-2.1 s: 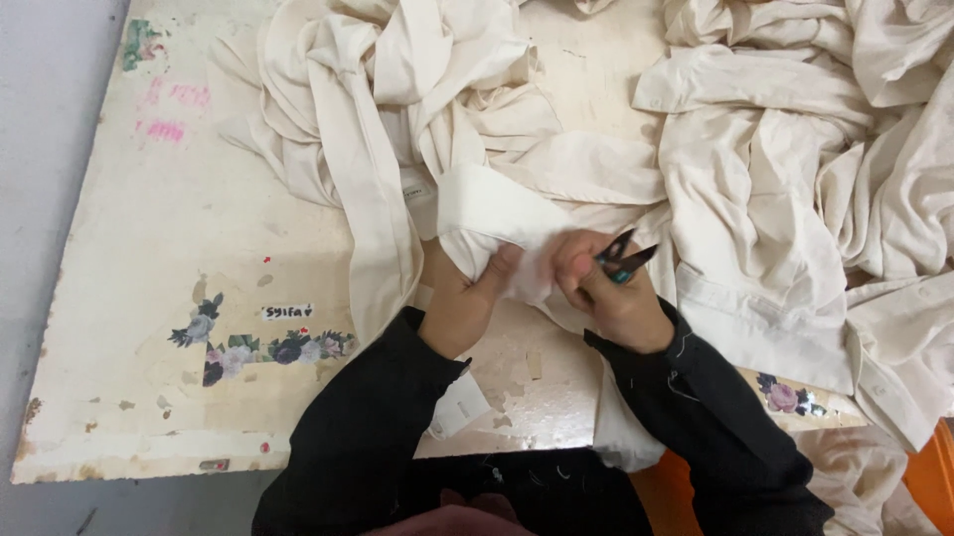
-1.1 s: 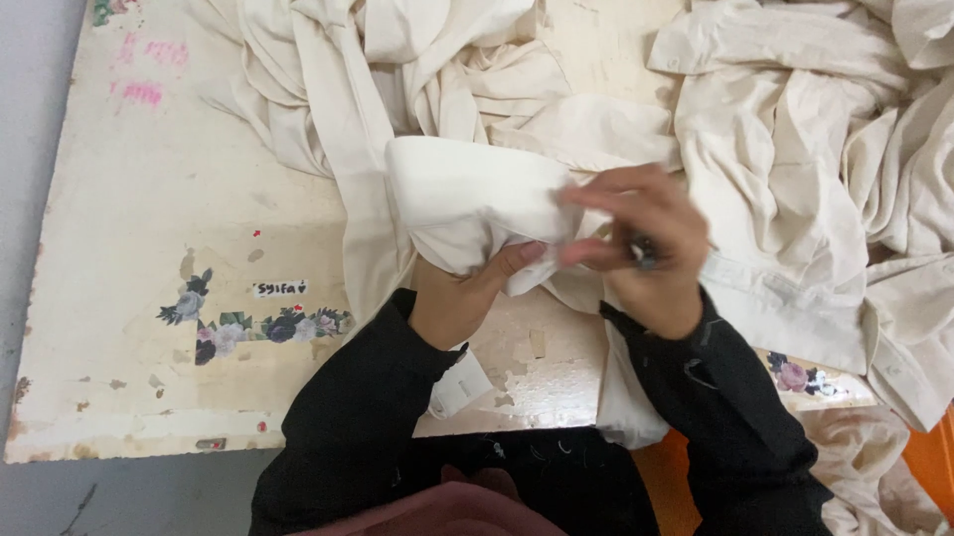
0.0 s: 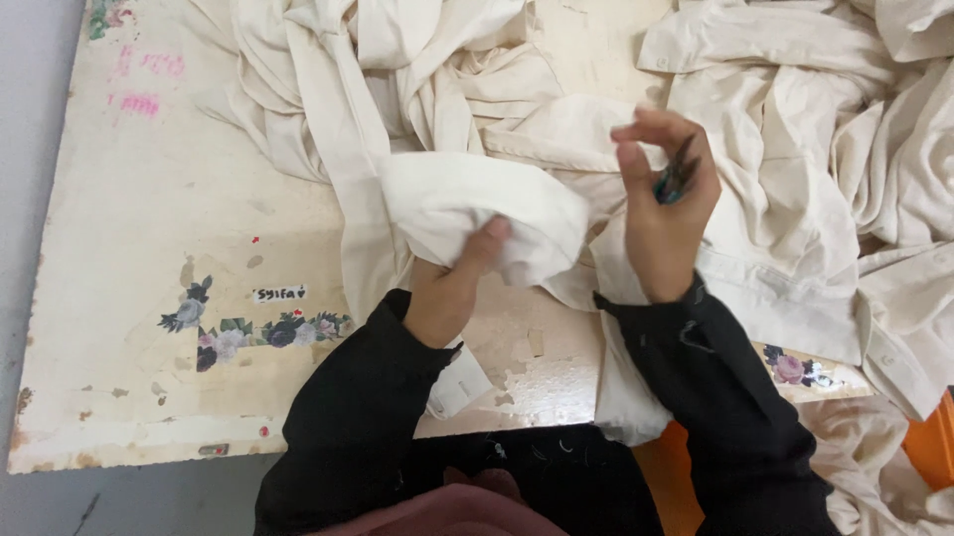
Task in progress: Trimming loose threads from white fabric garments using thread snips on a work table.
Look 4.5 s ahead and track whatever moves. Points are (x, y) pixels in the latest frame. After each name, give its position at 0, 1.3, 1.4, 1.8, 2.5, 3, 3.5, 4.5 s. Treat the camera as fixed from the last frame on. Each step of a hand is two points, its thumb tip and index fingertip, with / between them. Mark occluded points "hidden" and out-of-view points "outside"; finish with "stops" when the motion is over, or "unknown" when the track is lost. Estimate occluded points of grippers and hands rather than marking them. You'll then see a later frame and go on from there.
teal-handled thread snips: (674, 177) (643, 248) (647, 243) (696, 207) (714, 195) (691, 229) (601, 230) (590, 228)
left hand: (499, 236)/(491, 192) (492, 223)/(464, 167) (489, 217)/(463, 165) (492, 217)/(466, 169) (473, 200)/(485, 193) (523, 230)/(487, 167) (563, 267)/(552, 266) (534, 242)/(533, 215)
right hand: (626, 143)/(621, 162) (570, 226)/(586, 213) (582, 211)/(583, 216) (642, 177)/(641, 228) (638, 198)/(655, 159) (615, 230)/(629, 187) (547, 235)/(557, 210) (548, 240)/(549, 197)

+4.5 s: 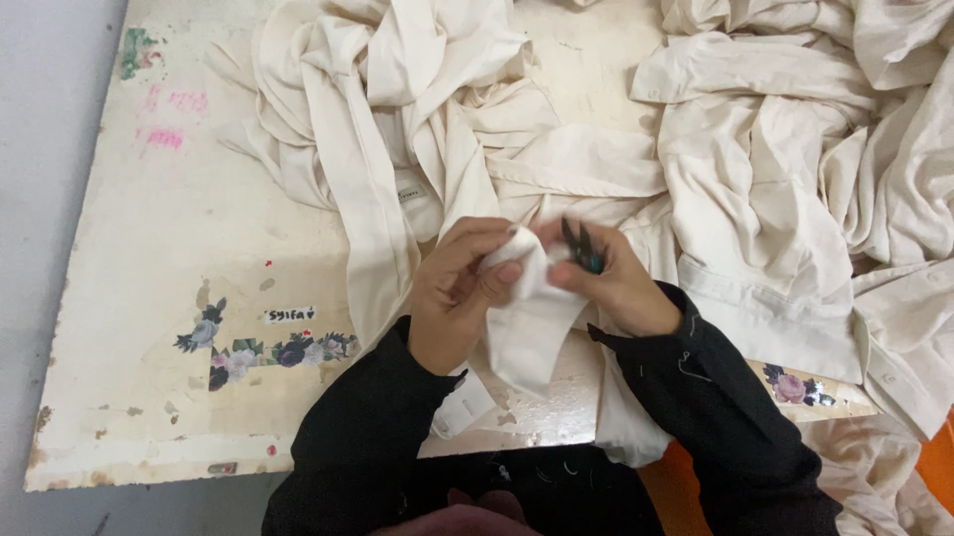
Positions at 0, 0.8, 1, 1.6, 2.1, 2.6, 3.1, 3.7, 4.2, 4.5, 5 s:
teal-handled thread snips: (583, 250) (640, 228) (622, 235) (664, 221) (606, 221) (584, 264) (611, 248) (564, 270) (559, 262) (557, 258) (571, 266)
white button-up shirt: (455, 176) (448, 174) (440, 175) (444, 176) (448, 178) (436, 180) (442, 185) (443, 186) (453, 186) (446, 183) (440, 190)
left hand: (527, 265)/(526, 239) (505, 294)/(500, 216) (511, 305)/(500, 215) (466, 219)/(470, 220) (519, 280)/(476, 180) (525, 265)/(511, 209) (531, 272)/(539, 273) (518, 258)/(533, 278) (511, 258)/(530, 254) (495, 270)/(504, 246) (466, 277)/(477, 237)
right hand: (543, 263)/(543, 221) (636, 182)/(607, 158) (620, 195)/(585, 169) (628, 211)/(611, 222) (559, 228)/(555, 188) (532, 246)/(534, 251) (565, 238)/(568, 252) (542, 276)/(546, 254) (550, 240)/(539, 218) (557, 239)/(530, 265) (526, 304)/(520, 275)

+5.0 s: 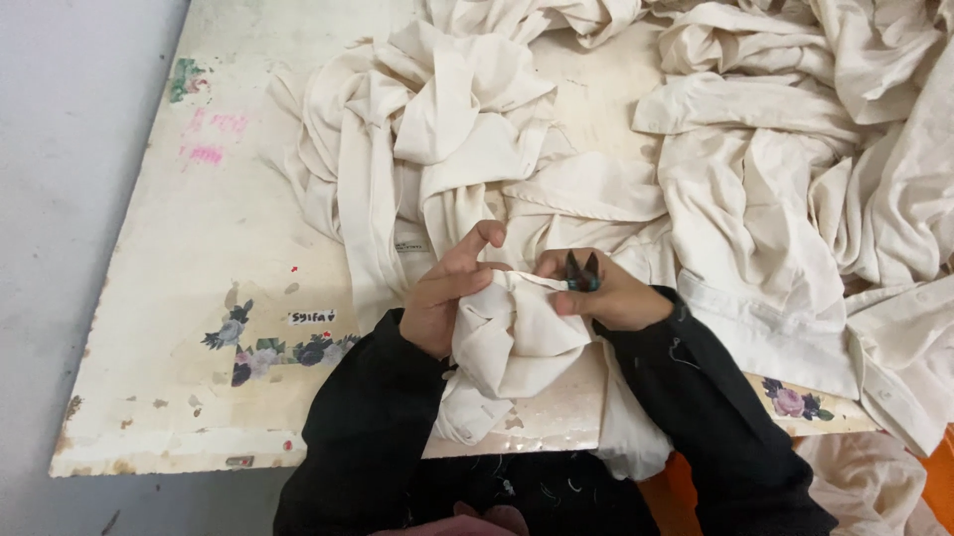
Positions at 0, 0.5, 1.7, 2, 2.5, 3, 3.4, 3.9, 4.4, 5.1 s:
teal-handled thread snips: (581, 274) (710, 220) (582, 290) (592, 273) (583, 270) (584, 270) (593, 261) (591, 270) (592, 283) (655, 217)
left hand: (487, 277)/(497, 242) (485, 313)/(470, 188) (503, 264)/(509, 276) (536, 271)/(531, 255) (530, 258)/(522, 255) (525, 260)/(512, 232) (531, 260)/(521, 238) (555, 287)/(550, 250) (540, 265)/(526, 270) (505, 237)/(503, 258)
right hand: (539, 308)/(534, 282) (605, 216)/(622, 208) (528, 272)/(533, 264) (542, 252)/(547, 245) (538, 258)/(537, 249) (536, 261)/(535, 250) (536, 260)/(541, 251) (541, 286)/(539, 272) (544, 281)/(542, 272) (625, 202)/(604, 186)

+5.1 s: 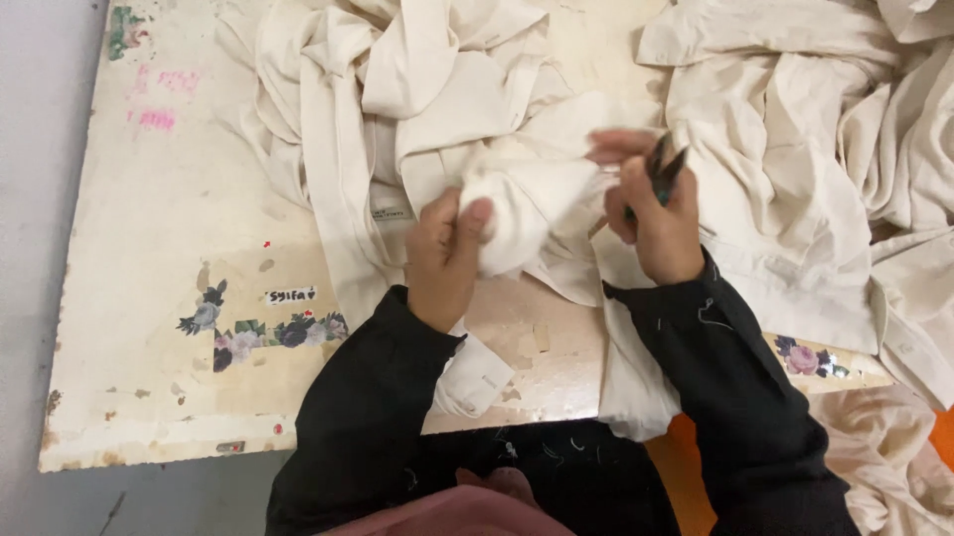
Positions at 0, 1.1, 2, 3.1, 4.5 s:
teal-handled thread snips: (660, 176) (675, 212) (631, 199) (657, 207) (604, 229)
white button-up shirt: (450, 156) (458, 159) (456, 165) (486, 149) (474, 161)
left hand: (487, 208)/(487, 230) (506, 231)/(510, 255) (461, 205)/(478, 245) (486, 196)/(486, 179) (540, 257)/(543, 261)
right hand: (624, 160)/(599, 140) (607, 187)/(627, 150) (575, 201)/(586, 213) (630, 222)/(565, 182) (563, 217)/(550, 225)

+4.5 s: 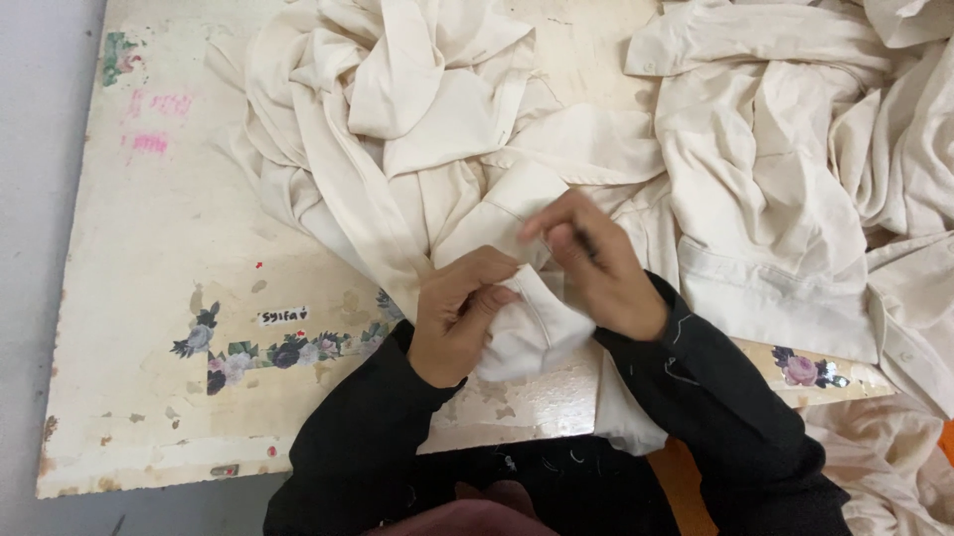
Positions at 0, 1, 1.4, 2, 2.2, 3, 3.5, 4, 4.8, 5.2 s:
teal-handled thread snips: (586, 244) (573, 267) (574, 259) (632, 234) (668, 213) (612, 273) (581, 263) (609, 216) (638, 146) (713, 124)
white button-up shirt: (450, 182) (449, 186) (448, 185) (451, 179) (455, 178) (447, 179) (454, 176) (445, 177) (413, 155) (419, 147)
left hand: (519, 276)/(524, 279) (527, 277)/(535, 296) (521, 270)/(530, 289) (513, 266)/(482, 261) (488, 258)/(465, 243) (499, 268)/(443, 248) (507, 275)/(474, 274) (463, 240)/(494, 234) (483, 152)/(471, 83) (470, 162)/(445, 79)
right hand: (544, 234)/(532, 241) (544, 273)/(532, 256) (549, 272)/(540, 239) (590, 210)/(577, 233) (643, 179)/(613, 219) (541, 264)/(556, 225) (547, 242)/(549, 247) (538, 219)/(535, 207) (553, 133)/(575, 57) (626, 79)/(670, 16)

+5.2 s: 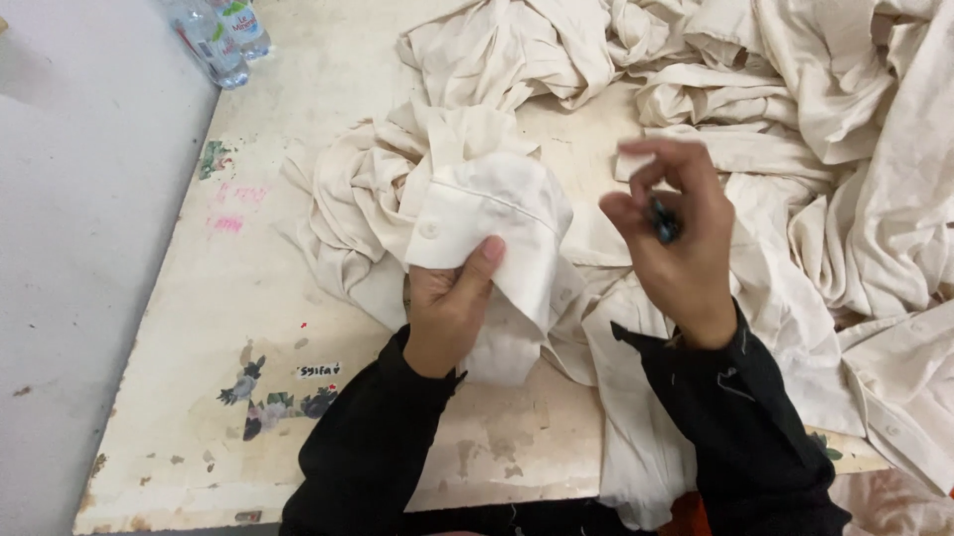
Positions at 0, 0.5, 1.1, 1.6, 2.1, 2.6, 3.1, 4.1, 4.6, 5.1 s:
teal-handled thread snips: (662, 220) (658, 254) (610, 273) (599, 270) (669, 251) (600, 250) (600, 275) (613, 273) (695, 189) (665, 207)
white button-up shirt: (455, 231) (464, 230) (470, 231) (472, 230) (473, 237) (466, 237) (474, 240) (478, 241) (497, 225) (484, 226)
left hand: (491, 242)/(476, 187) (520, 270)/(500, 219) (536, 279)/(538, 237) (537, 286)/(552, 243) (536, 254)/(518, 203) (554, 277)/(557, 287) (538, 281)/(555, 289) (538, 281)/(554, 294) (551, 255)/(513, 217) (518, 273)/(513, 209)
right hand: (600, 190)/(626, 153) (603, 218)/(590, 239) (582, 283)/(600, 240) (589, 270)/(600, 251) (608, 241)/(606, 246) (553, 249)/(561, 255) (580, 284)/(567, 255) (589, 275)/(575, 251) (637, 178)/(625, 177) (675, 146)/(626, 150)

